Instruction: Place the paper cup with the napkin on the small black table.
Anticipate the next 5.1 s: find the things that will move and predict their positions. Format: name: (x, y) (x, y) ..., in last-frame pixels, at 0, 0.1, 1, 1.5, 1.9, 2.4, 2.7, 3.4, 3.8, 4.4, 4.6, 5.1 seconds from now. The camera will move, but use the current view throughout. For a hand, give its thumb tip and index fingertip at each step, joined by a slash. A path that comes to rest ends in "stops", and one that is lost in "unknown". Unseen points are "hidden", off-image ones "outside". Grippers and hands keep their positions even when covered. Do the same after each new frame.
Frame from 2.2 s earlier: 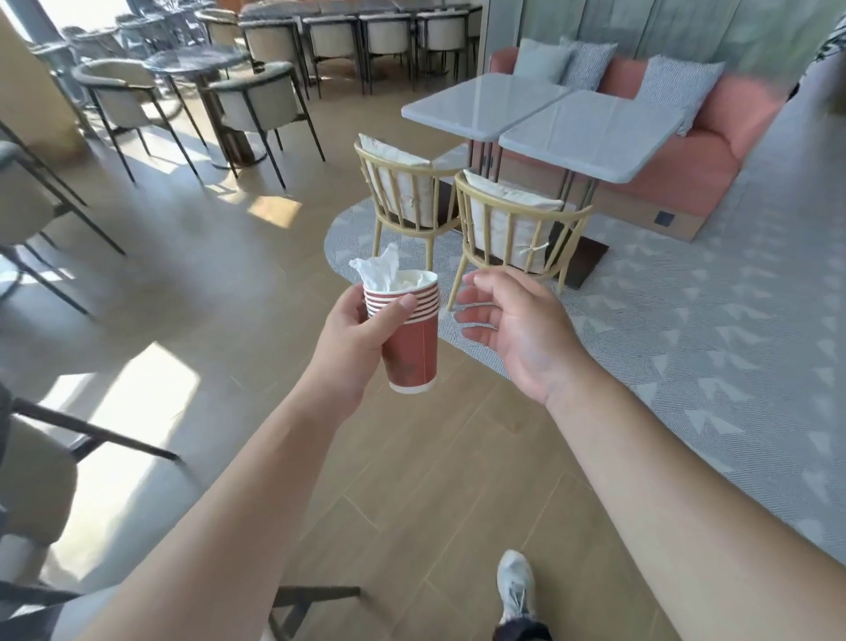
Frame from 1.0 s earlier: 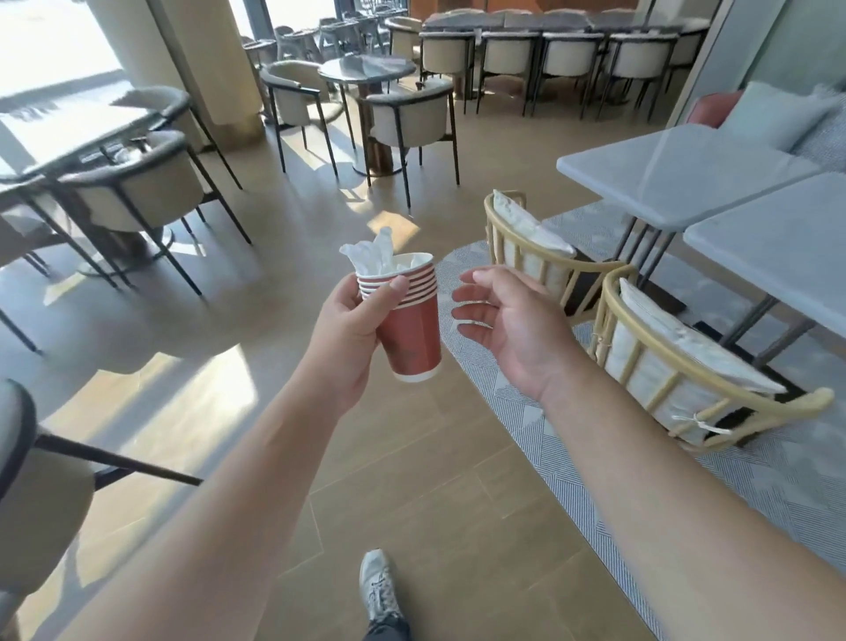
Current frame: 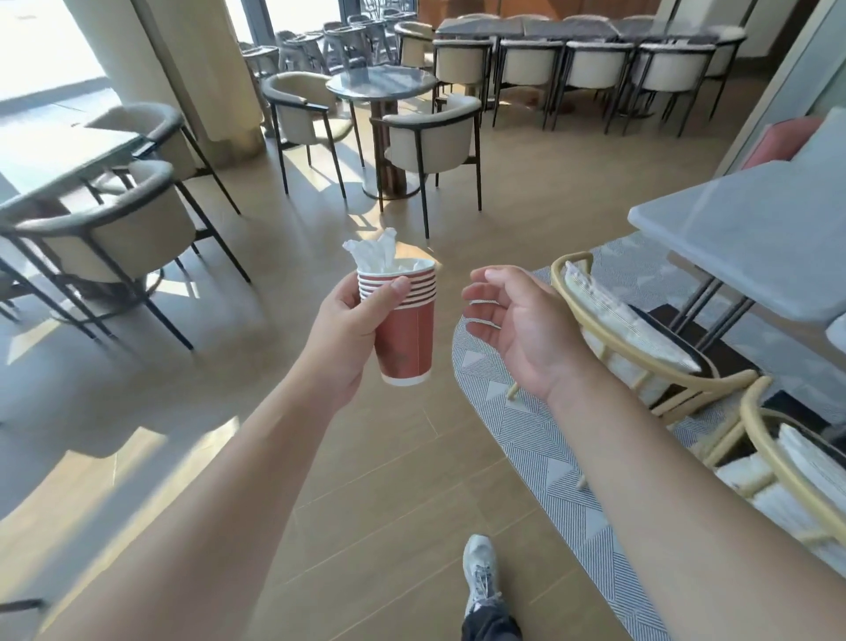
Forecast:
stack of red paper cups with a white napkin: (400, 319) (417, 281) (445, 126) (398, 82) (416, 77) (468, 55) (481, 42) (491, 22) (513, 25) (564, 11) (571, 8) (583, 10)
left hand: (408, 285)/(409, 273) (423, 247)/(423, 241) (446, 105)/(449, 107) (398, 61)/(405, 67) (419, 60)/(424, 65) (472, 40)/(474, 46) (485, 28)/(488, 33) (495, 10)/(498, 14) (516, 13)/(520, 20) (567, 2)/(569, 4) outside/(575, 2) (585, 1)/(588, 5)
right hand: (485, 275)/(473, 278) (486, 247)/(474, 248) (481, 108)/(473, 115) (431, 74)/(424, 74) (448, 69)/(442, 69) (501, 50)/(496, 49) (513, 37)/(510, 39) (519, 13)/(517, 16) (540, 16)/(538, 18) (589, 2)/(586, 4) outside/(593, 2) (604, 1)/(602, 4)

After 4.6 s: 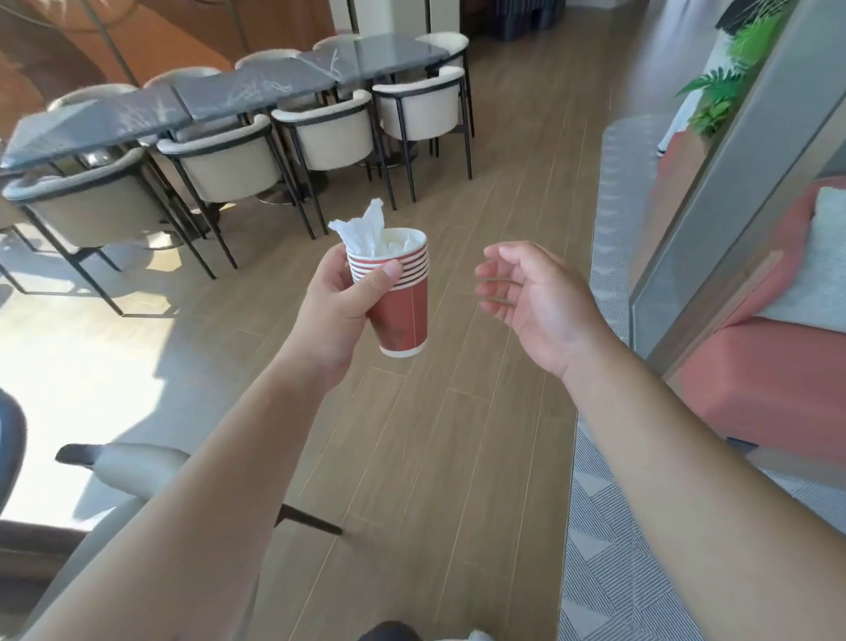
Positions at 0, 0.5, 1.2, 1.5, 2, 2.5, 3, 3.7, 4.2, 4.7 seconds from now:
stack of red paper cups with a white napkin: (394, 289) (368, 186) (385, 118) (421, 89) (442, 47) (422, 42) (422, 31) (477, 11) (494, 3) outside
left hand: (396, 268)/(388, 247) (365, 165)/(367, 162) (384, 99)/(386, 103) (422, 71)/(421, 75) (445, 30)/(444, 36) (423, 28)/(424, 32) (421, 16)/(424, 24) outside/(480, 2) outside outside
right hand: (500, 253)/(483, 254) (427, 157)/(420, 161) (429, 101)/(426, 107) (459, 78)/(454, 83) (479, 43)/(475, 48) (446, 33)/(444, 37) (445, 21)/(443, 25) (495, 3)/(492, 7) outside/(509, 0) outside

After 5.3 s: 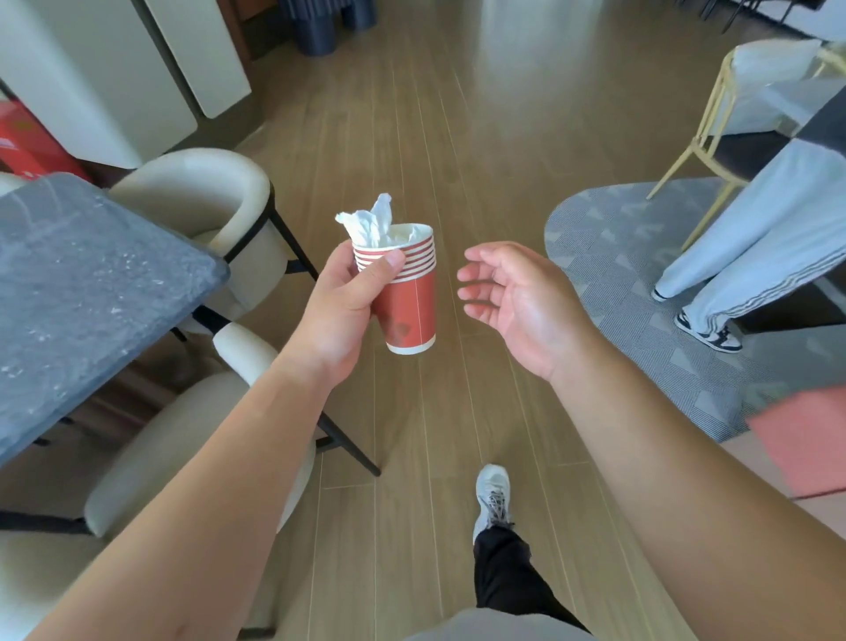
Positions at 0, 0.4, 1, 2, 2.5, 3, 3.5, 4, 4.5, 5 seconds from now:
stack of red paper cups with a white napkin: (400, 287) (439, 144) (399, 77) outside outside outside outside outside outside outside
left hand: (402, 256)/(399, 241) (443, 110)/(435, 113) (398, 49)/(393, 52) outside outside outside outside outside outside outside
right hand: (480, 258)/(463, 257) (493, 116)/(478, 122) (448, 58)/(440, 62) outside outside outside outside outside outside outside

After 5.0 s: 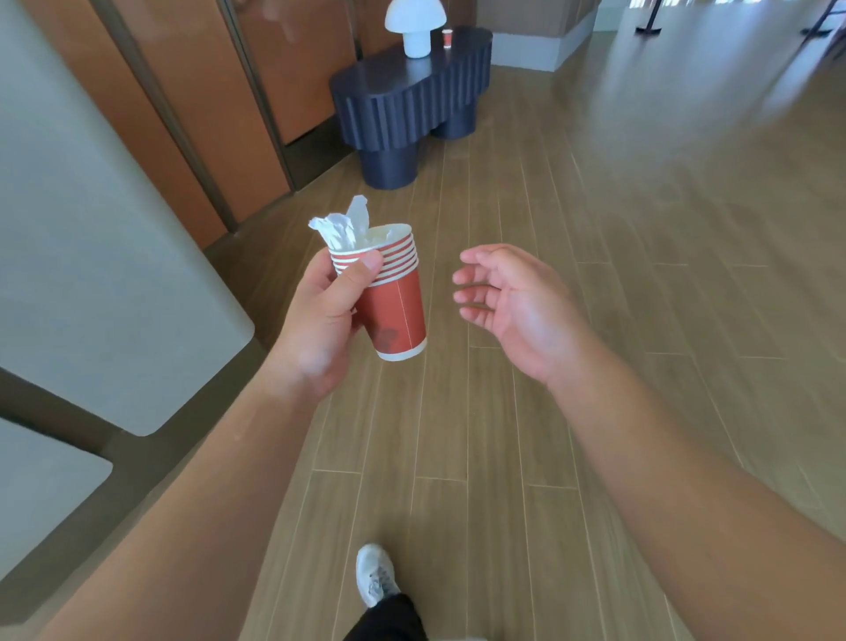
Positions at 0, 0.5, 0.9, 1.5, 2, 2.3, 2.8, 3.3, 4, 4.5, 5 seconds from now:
stack of red paper cups with a white napkin: (386, 289) (292, 162) (280, 123) (342, 70) (369, 43) (373, 44) (372, 15) (383, 13) (397, 1) (384, 16) (377, 18)
left hand: (379, 254)/(378, 239) (276, 122)/(286, 126) (264, 86)/(276, 94) (338, 40)/(339, 47) (366, 17)/(367, 22) (370, 19)/(370, 25) outside outside outside (386, 1)/(380, 8) (381, 6)/(373, 10)
right hand: (474, 261)/(460, 259) (330, 130)/(327, 133) (315, 96)/(311, 99) (375, 39)/(372, 45) (401, 17)/(398, 23) (401, 14)/(398, 20) outside outside outside outside outside

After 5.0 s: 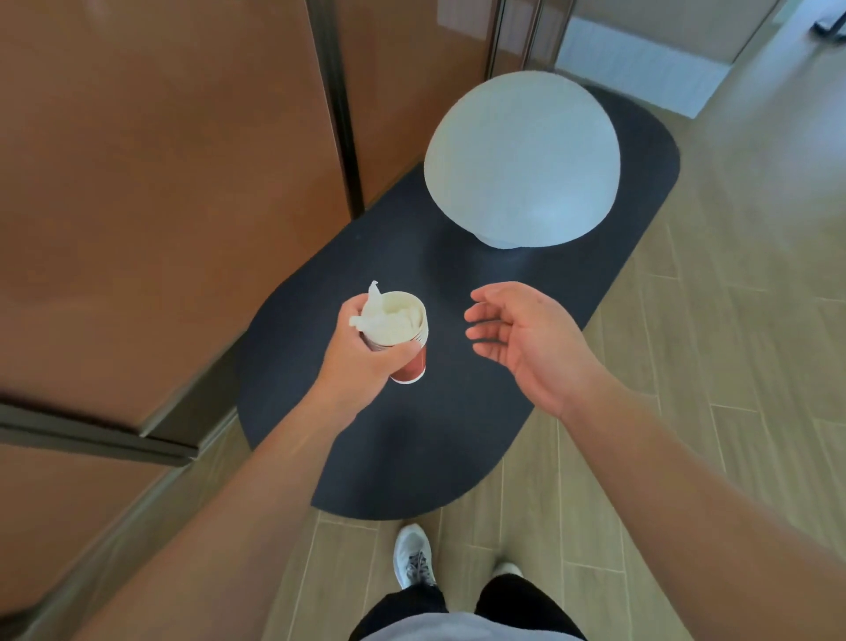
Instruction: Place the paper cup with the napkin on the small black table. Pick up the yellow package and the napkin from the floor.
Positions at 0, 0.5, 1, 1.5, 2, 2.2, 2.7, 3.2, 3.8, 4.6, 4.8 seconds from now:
stack of red paper cups with a white napkin: (398, 332) (377, 321) (371, 340) (370, 341) (372, 348) (372, 348) (372, 348) (372, 348) (372, 348) hidden hidden
left hand: (421, 346)/(380, 298) (404, 332)/(361, 300) (395, 348)/(357, 324) (397, 338)/(349, 313) (353, 274)/(348, 267) (322, 253)/(320, 244) (241, 277)/(243, 265) (146, 488)/(145, 463) unknown
right hand: (487, 297)/(470, 298) (452, 277)/(442, 281) (437, 287)/(427, 293) (438, 284)/(426, 291) (431, 234)/(416, 240) (422, 216)/(406, 223) (359, 203)/(344, 214) (284, 323)/(263, 336) unknown

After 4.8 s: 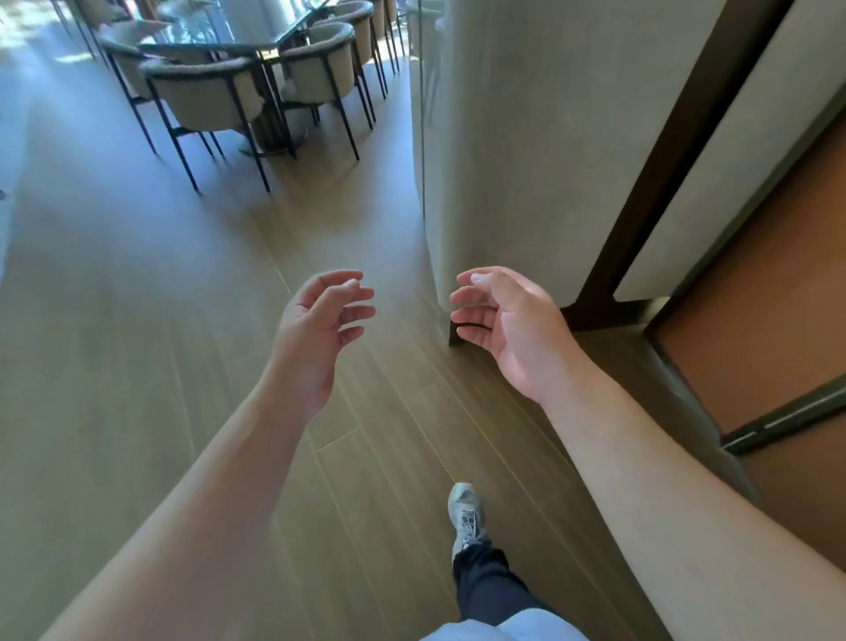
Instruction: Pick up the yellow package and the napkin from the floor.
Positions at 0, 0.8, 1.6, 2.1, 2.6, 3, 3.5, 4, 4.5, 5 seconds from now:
left hand: (355, 286)/(363, 278) (238, 136)/(243, 134) (57, 103)/(63, 98) outside/(5, 95) outside outside outside outside outside outside
right hand: (475, 282)/(460, 281) (319, 126)/(310, 124) (126, 89)/(119, 90) (67, 84)/(65, 89) (31, 55)/(27, 59) (7, 37)/(2, 37) outside outside outside outside

